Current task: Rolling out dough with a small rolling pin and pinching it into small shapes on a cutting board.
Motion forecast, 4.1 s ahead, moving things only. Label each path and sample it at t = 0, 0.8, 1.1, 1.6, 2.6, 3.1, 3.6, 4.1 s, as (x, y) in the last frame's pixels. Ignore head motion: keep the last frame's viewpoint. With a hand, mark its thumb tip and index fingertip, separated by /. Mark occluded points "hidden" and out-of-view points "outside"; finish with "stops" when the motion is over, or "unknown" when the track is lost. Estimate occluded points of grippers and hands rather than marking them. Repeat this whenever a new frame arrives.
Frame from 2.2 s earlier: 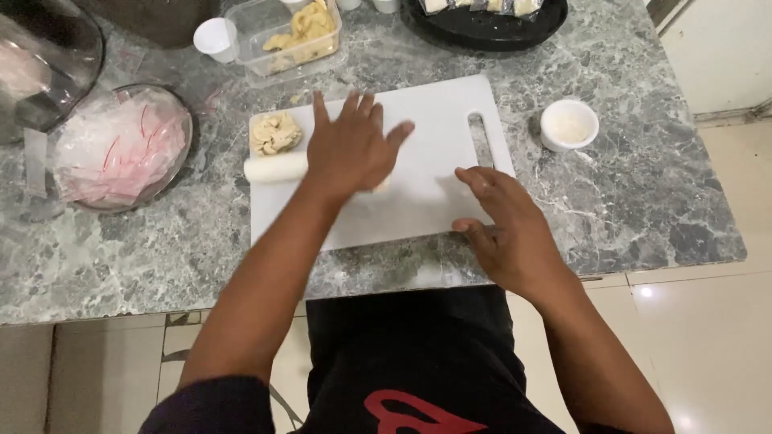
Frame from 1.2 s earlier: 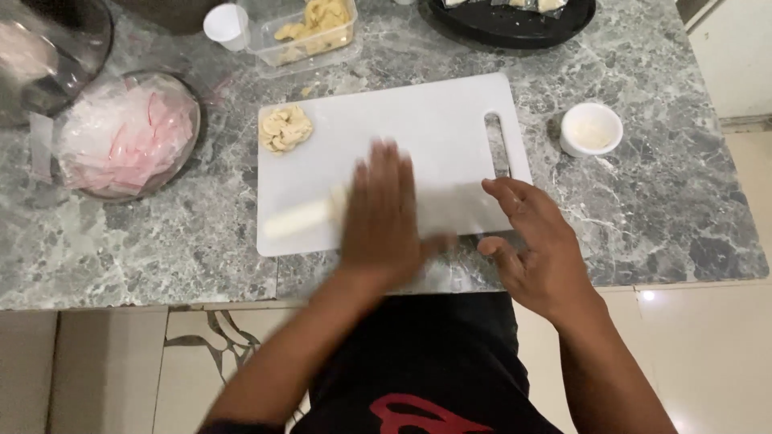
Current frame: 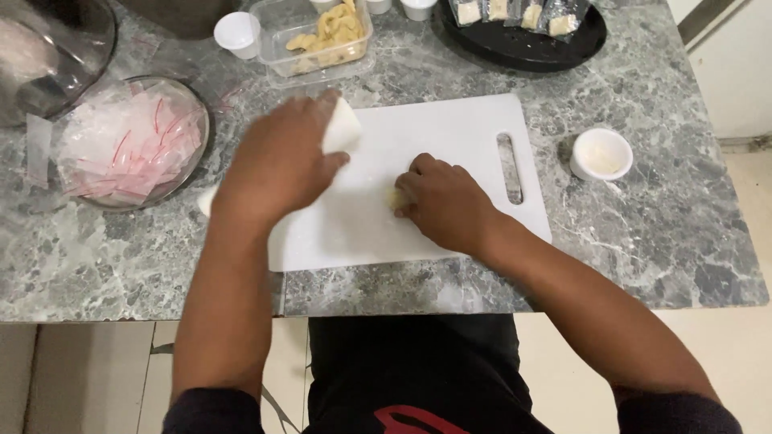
white plastic rolling pin: (277, 163) (310, 189) stops
small dough piece: (396, 198) (418, 165) (417, 159) (411, 164) (411, 168) (426, 204) stops
left hand: (343, 161)/(332, 99) (407, 157)/(411, 143) (407, 156)/(409, 145) (404, 156)/(411, 151) (411, 158)/(408, 160) (414, 178)/(406, 177) (397, 213)/(397, 214) (403, 225)/(404, 216)
right hand: (405, 208)/(405, 187) (429, 162)/(428, 160) (428, 156)/(424, 150) (424, 161)/(421, 150) (418, 164)/(417, 154) (423, 188)/(415, 185) (420, 250)/(410, 203) (432, 195)/(434, 197)

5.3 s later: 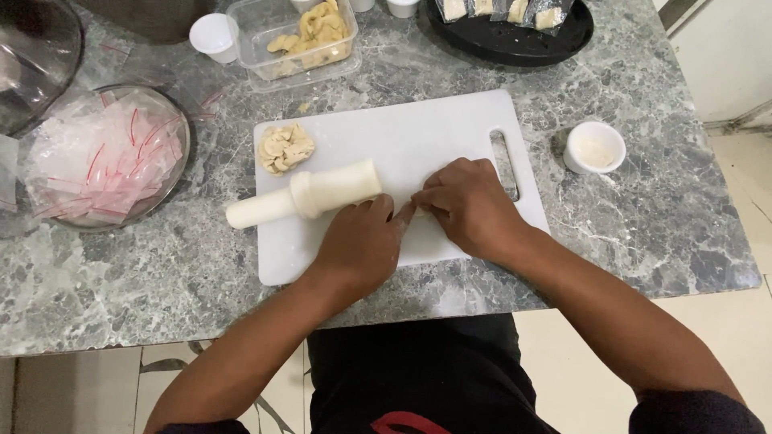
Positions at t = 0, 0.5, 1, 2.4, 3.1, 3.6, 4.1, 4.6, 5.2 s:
small dough piece: (419, 210) (416, 208) (420, 210) (398, 214) (406, 205) (402, 209) (404, 208) (403, 201) (397, 196)
left hand: (394, 225)/(408, 211) (397, 231)/(407, 208) (399, 224)/(406, 210) (389, 208)/(397, 207) (399, 206)/(405, 207) (399, 210)/(403, 208) (398, 208)/(402, 208) (402, 209)/(401, 207) (395, 197)/(399, 195)
right hand: (426, 203)/(419, 200) (440, 216)/(423, 214) (433, 220)/(426, 208) (409, 200)/(393, 198) (418, 201)/(409, 198) (414, 207)/(411, 209) (411, 206)/(408, 207) (412, 192)/(402, 190) (400, 207)/(400, 189)

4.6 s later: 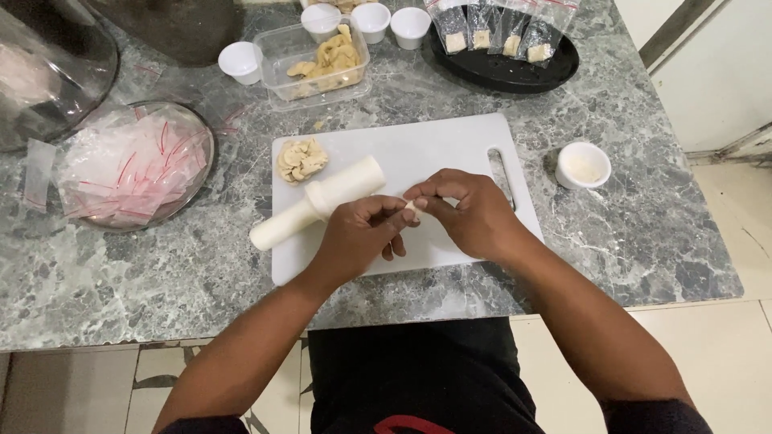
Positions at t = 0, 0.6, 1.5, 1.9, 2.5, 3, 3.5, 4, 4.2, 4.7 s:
small dough piece: (411, 206) (406, 200) (410, 203) (421, 201) hidden hidden hidden hidden (428, 207) (428, 207)
small clear zip bag: hidden hidden hidden hidden hidden hidden (143, 141) (405, 156) (405, 156) (403, 171)
left hand: (409, 215)/(408, 214) (404, 203)/(407, 203) (397, 204)/(398, 199) (263, 202)/(269, 189) (136, 186)/(118, 170) (119, 164)/(113, 167) (159, 142)/(174, 142) (408, 159)/(416, 161) (405, 160)/(412, 165) (416, 196)/(408, 126)
right hand: (419, 199)/(410, 198) (408, 211)/(408, 197) (421, 204)/(419, 198) (432, 207)/(426, 183) (421, 217)/(414, 204) (421, 216)/(413, 203) (417, 206)/(410, 180) (404, 166)/(404, 160) (413, 161)/(410, 157) (421, 165)/(426, 160)

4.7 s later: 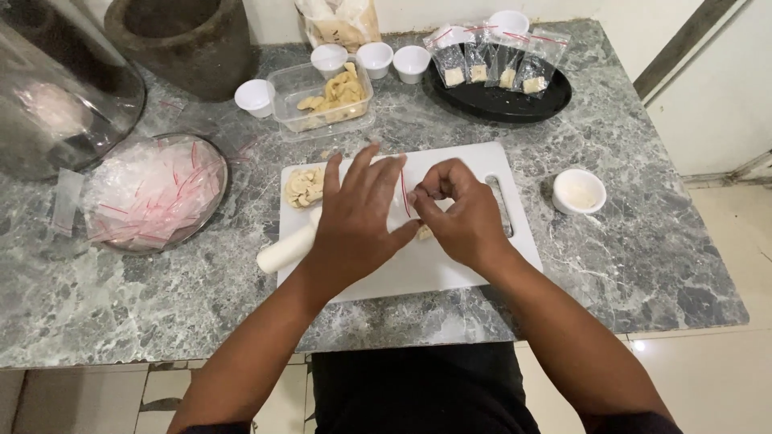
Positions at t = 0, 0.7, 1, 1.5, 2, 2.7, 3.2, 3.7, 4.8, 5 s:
small dough piece: (425, 234) hidden hidden hidden hidden (421, 232) (403, 225) (396, 235) (539, 78) (535, 79)
small clear zip bag: (399, 199) (402, 200) (400, 207) hidden hidden (387, 218) (396, 225) (396, 231) (541, 64) (539, 66)
left hand: (413, 222)/(403, 159) (406, 208)/(411, 172) (413, 205)/(405, 179) (425, 215)/(421, 206) (421, 218)/(411, 216) (412, 209)/(391, 207) (421, 234)/(412, 224) (423, 240)/(415, 230) (416, 218)/(423, 215) (416, 218)/(424, 221)
right hand: (417, 194)/(421, 189) (407, 208)/(401, 206) (404, 210)/(400, 208) (423, 267)/(419, 252) (414, 271)/(392, 249) (427, 236)/(426, 228) (413, 216)/(402, 218) (411, 227)/(403, 226) (560, 44)/(562, 50) (549, 46)/(557, 51)

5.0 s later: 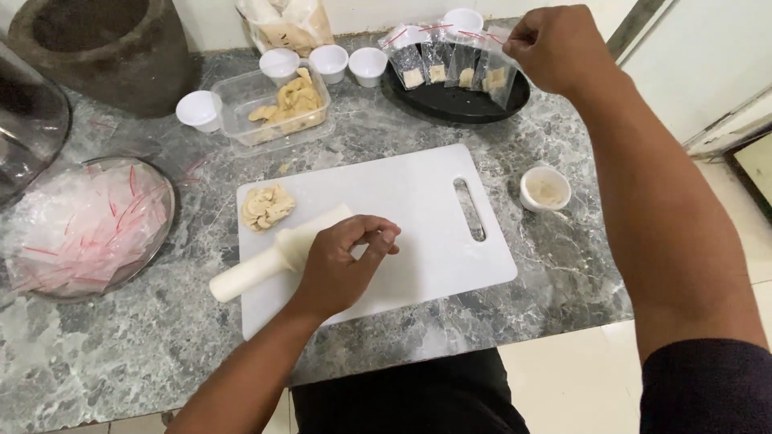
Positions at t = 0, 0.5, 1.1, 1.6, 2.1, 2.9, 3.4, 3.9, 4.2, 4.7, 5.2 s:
white plastic rolling pin: (283, 253) (283, 253) (283, 253) (292, 256) (344, 147) (323, 137) stops
lump of pale dough: (267, 206) (267, 206) (277, 202) (268, 205) (271, 208) (285, 205) (282, 209) (289, 206) (291, 204) (298, 204) (281, 191)
small dough piece: (496, 78) (508, 90) stops
small clear zip bag: (498, 65) (517, 76) stops
left hand: (390, 235)/(398, 236) (394, 240)/(397, 246) (264, 210)/(271, 195) (267, 221)/(271, 191) (275, 229)/(268, 191) (291, 228)/(282, 190) (293, 231)/(288, 197) (301, 215)/(292, 196) (301, 214)/(292, 191) (302, 209)/(299, 194) (286, 197)/(284, 194)
right hand: (507, 45)/(515, 50) (531, 67)/(543, 77) (400, 178)/(387, 168) (336, 257)/(310, 224) (375, 159)/(368, 127) (298, 213)/(301, 195) (289, 212)/(284, 198) (303, 198)/(294, 188) (308, 196)/(301, 189) (309, 200)/(315, 200) (327, 205)/(338, 206)

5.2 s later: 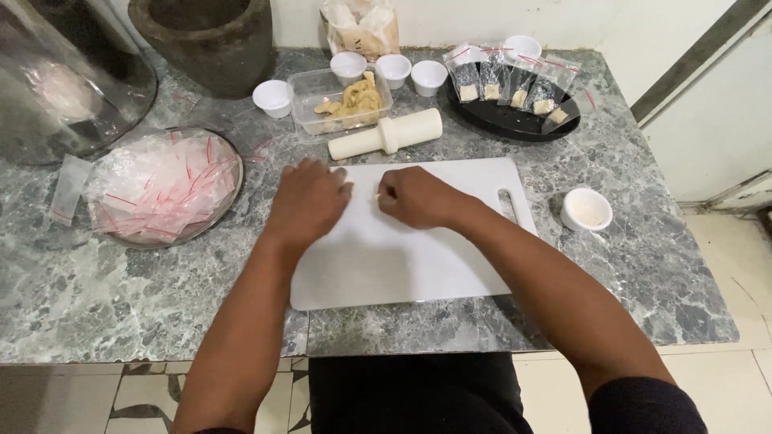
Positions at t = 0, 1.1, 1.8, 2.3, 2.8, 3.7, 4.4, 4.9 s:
white plastic rolling pin: (386, 135) (386, 135) (413, 138) (460, 215) (455, 213) (324, 263) (372, 255) (372, 227)
lump of pale dough: (341, 178) hidden (321, 192) stops
small dough piece: (378, 195) (398, 209) hidden hidden hidden (390, 221) hidden hidden
left hand: (347, 184)/(342, 182) (366, 194)/(364, 183) (392, 211)/(380, 227) (390, 224)/(391, 229) (389, 223)/(389, 226) (355, 266)/(349, 216) (474, 267)/(437, 229) (477, 181)/(438, 168)
right hand: (381, 197)/(389, 200) (399, 214)/(397, 212) (438, 154)/(431, 111) (420, 249)/(403, 216) (399, 250)/(404, 201) (394, 240)/(392, 203) (470, 246)/(466, 223) (487, 233)/(480, 219)

